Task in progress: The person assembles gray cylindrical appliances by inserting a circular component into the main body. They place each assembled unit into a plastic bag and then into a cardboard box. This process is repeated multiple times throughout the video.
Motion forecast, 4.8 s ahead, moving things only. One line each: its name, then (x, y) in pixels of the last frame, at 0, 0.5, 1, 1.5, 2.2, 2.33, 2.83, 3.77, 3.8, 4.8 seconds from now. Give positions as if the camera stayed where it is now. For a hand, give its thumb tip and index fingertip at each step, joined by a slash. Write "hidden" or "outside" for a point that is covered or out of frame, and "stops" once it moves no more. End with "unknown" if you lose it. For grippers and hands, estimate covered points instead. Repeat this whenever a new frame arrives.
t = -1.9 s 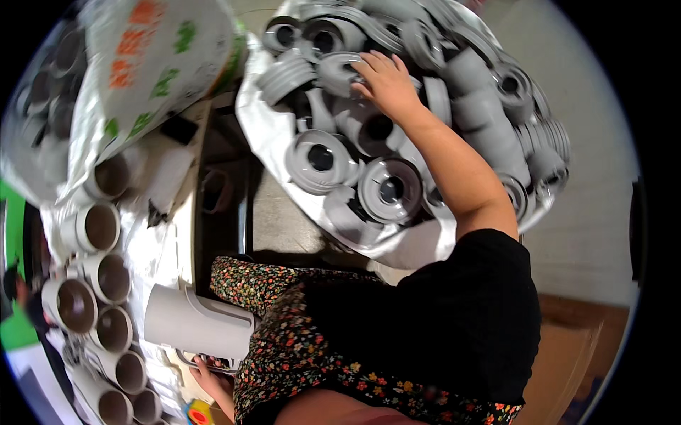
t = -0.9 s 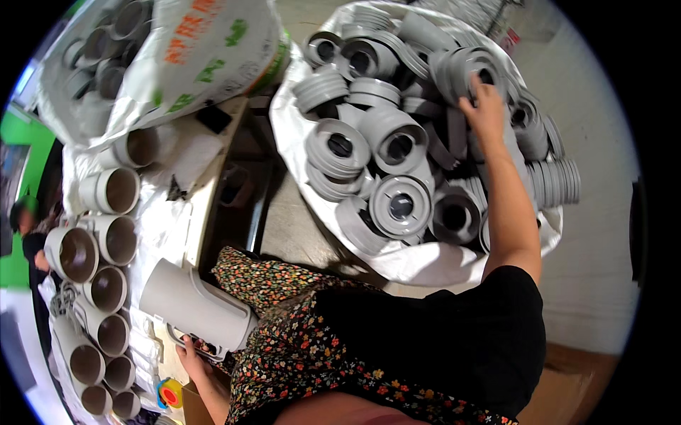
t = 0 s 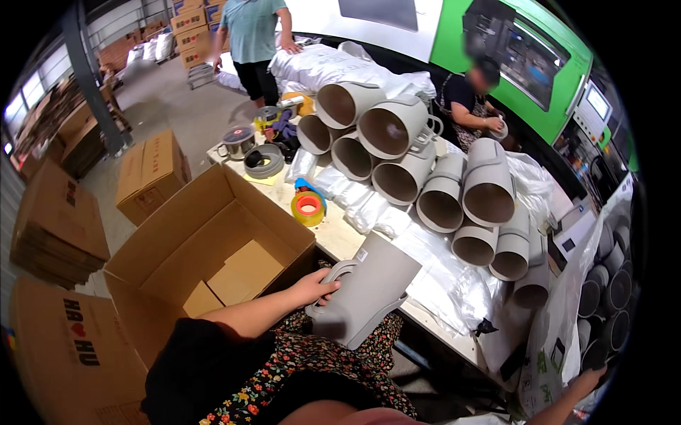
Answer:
gray jug body with handle: (367, 289) (360, 290) (404, 321) (415, 327) (404, 350) (398, 350) (401, 351) (394, 339) (393, 340) (385, 348)
round gray threaded base: hidden hidden outside outside (463, 352) (465, 351) (470, 341) (465, 322) (466, 322) (458, 320)
left hand: (339, 284)/(338, 283) (332, 268)/(334, 272) (348, 283)/(353, 274) (362, 296)/(368, 286) (361, 343)/(380, 325) (364, 341)/(383, 322) (378, 333)/(389, 315) (377, 321)/(385, 302) (376, 333)/(384, 314) (371, 341)/(378, 331)

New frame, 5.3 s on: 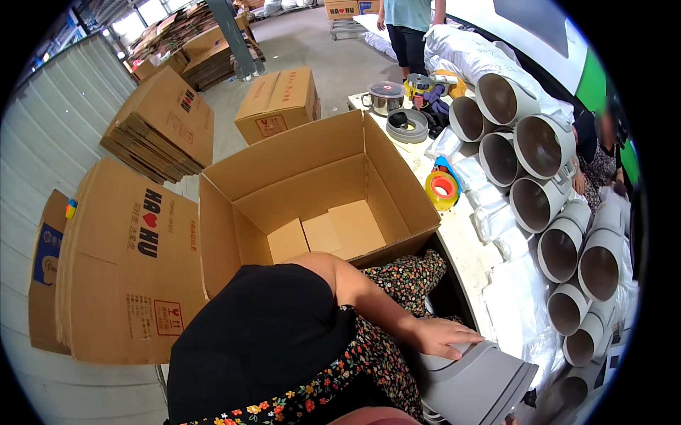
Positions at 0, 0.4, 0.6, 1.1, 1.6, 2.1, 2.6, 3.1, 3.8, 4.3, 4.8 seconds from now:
gray jug body with handle: (473, 385) (502, 376) (497, 377) (500, 359) (475, 366) (475, 366) (475, 366) (458, 297) (277, 265) hidden hidden
round gray threaded base: (516, 393) (537, 390) (526, 398) (530, 376) (512, 406) (512, 406) (512, 406) hidden hidden hidden hidden
clear plastic bag: hidden hidden hidden (519, 323) (516, 323) (524, 336) (504, 356) (486, 288) (292, 269) hidden hidden
left hand: (457, 357)/(481, 334) (453, 351)/(473, 338) (439, 354)/(466, 337) (443, 345)/(466, 329) (522, 330)/(523, 326) (535, 331)/(532, 325) (515, 289)/(513, 292) (438, 344)/(464, 323) (292, 246)/(293, 241) (341, 291)/(340, 293) (355, 240)/(358, 239)
right hand: (511, 424)/(516, 411) outside/(510, 421) (549, 391)/(549, 391) (531, 323)/(521, 324) (529, 334)/(525, 331) (543, 354)/(537, 344) outside/(476, 416) (401, 353)/(398, 354) (388, 297)/(387, 291) (464, 344)/(465, 342) (620, 267)/(616, 267)

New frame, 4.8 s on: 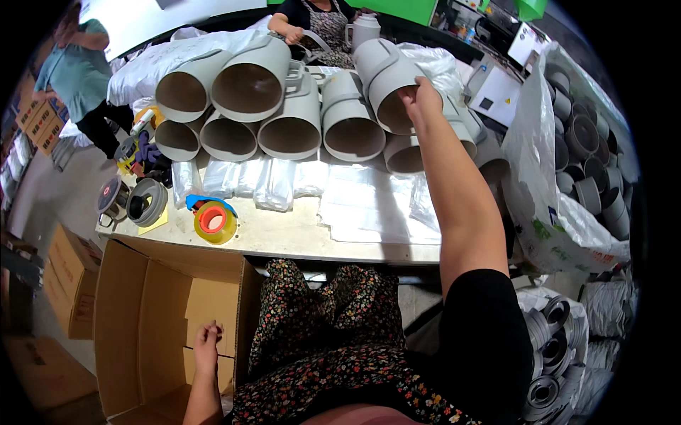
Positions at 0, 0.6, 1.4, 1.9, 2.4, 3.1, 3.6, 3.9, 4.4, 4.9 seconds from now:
gray jug body with handle: (388, 85) (403, 266) (269, 242) (278, 240) (386, 302) (403, 319) (405, 312) (407, 310) (392, 304) (397, 314)
round gray threaded base: hidden hidden hidden hidden (507, 348) (462, 298) (458, 281) (457, 273) (435, 252) (455, 298)
gray cup-shaped cap: hidden hidden (588, 169) (364, 337) hidden hidden hidden hidden hidden hidden
left hand: (216, 329)/(217, 324) (337, 291)/(314, 238) (233, 261)/(235, 259) (232, 272)/(243, 269) (341, 313)/(338, 295) (346, 347)/(354, 324) (348, 323)/(355, 297) (364, 347)/(364, 322) (343, 316)/(349, 299) (360, 301)/(365, 279)
right hand: (416, 75)/(412, 80) (466, 282)/(457, 282) (582, 180)/(587, 159) (384, 327)/(378, 319) (481, 344)/(489, 341) (498, 328)/(503, 299) (467, 329)/(481, 294) (465, 305)/(473, 277) (468, 272)/(455, 258) (503, 259)/(486, 275)

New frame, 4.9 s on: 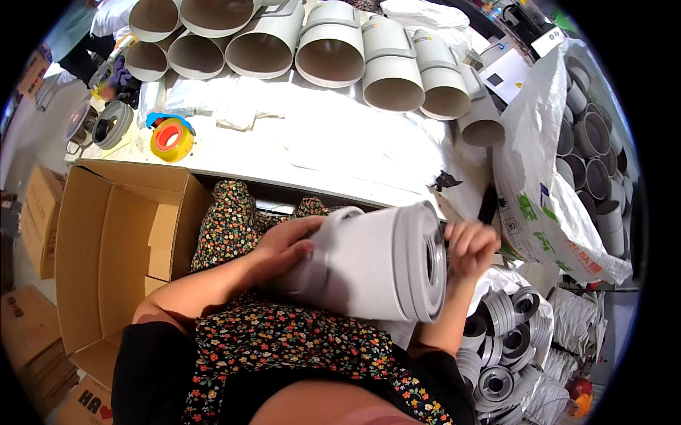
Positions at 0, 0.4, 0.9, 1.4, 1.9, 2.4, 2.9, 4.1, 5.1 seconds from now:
gray jug body with handle: (351, 263) (344, 251) (346, 263) (346, 263) (264, 214) (130, 281) (196, 311) hidden hidden
gray jug body with handle: hidden hidden (326, 2) (326, 2) (326, 2) (326, 2) (326, 2) (370, 255) (282, 200)
round gray threaded base: (424, 261) (421, 247) (426, 260) (426, 260) hidden hidden hidden hidden hidden
clear plastic bag: hidden (349, 145) (396, 172) (346, 187) (293, 170) (147, 266) (203, 309) hidden hidden
left hand: (310, 239)/(322, 215) (313, 236)/(320, 213) (366, 182)/(359, 179) (250, 240)/(251, 237) (270, 211)/(263, 185) (136, 298)/(133, 289) (193, 311)/(192, 309) (280, 215)/(281, 167) (220, 203)/(216, 180)
right hand: (488, 231)/(464, 244) (360, 143)/(360, 148) (424, 178)/(401, 174) (363, 297)/(370, 280) (278, 288)/(271, 281) (268, 249)/(263, 242) (321, 248)/(320, 242) (400, 197)/(395, 189) (593, 220)/(598, 206)

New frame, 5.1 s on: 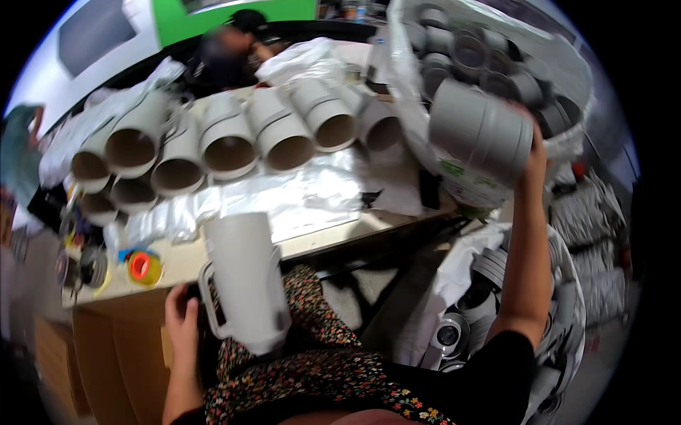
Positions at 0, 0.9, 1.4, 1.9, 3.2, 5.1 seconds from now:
gray jug body with handle: (247, 282) (243, 281) (248, 287) (259, 277) (291, 288) (316, 303)
round gray threaded base: hidden hidden hidden hidden (499, 282) (368, 252)
nested gray cup-shaped caps: (479, 133) (293, 339) (221, 336) (332, 297) hidden hidden
left hand: (198, 300)/(189, 284) (257, 353)/(255, 333) (207, 346)/(200, 339) (240, 297)/(226, 284) (249, 320)/(245, 300) (271, 336)/(269, 302)
right hand: (511, 135)/(509, 119) (329, 350)/(327, 342) (326, 298)/(318, 252) (351, 316)/(353, 264) (488, 291)/(494, 275) (390, 280)/(393, 247)

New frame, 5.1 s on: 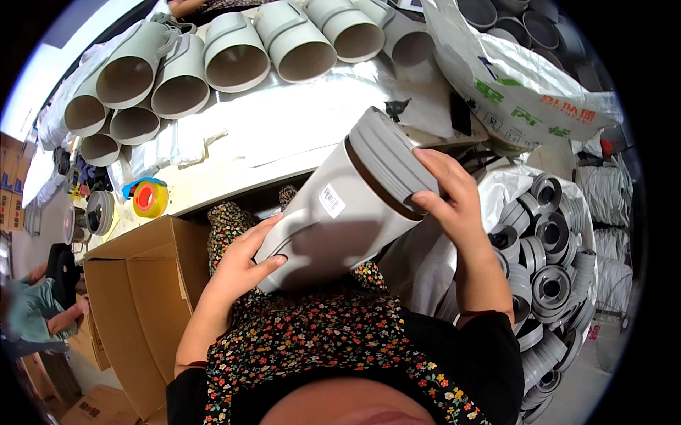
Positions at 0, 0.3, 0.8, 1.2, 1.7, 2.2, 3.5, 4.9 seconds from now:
gray jug body with handle: (332, 221) (317, 214) (318, 213) (316, 214) (328, 208) (295, 203) (321, 221) (274, 192)
round gray threaded base: (394, 159) (377, 148) (395, 151) (369, 150) (370, 143) (315, 130) (382, 178) hidden
clear plastic bag: hidden hidden hidden hidden hidden hidden (296, 130) (283, 161)
left hand: (281, 261)/(278, 222) (275, 251)/(273, 215) (270, 237)/(269, 211) (275, 242)/(274, 217) (264, 228)/(264, 208) (301, 286)/(302, 256) (278, 223)/(286, 200) (270, 245)/(256, 222)
right hand: (420, 195)/(423, 156) (407, 200)/(401, 159) (434, 180)/(426, 144) (391, 178)/(390, 146) (464, 112)/(441, 79) (355, 116)/(338, 122) (310, 114)/(315, 120) (320, 270)/(321, 269)

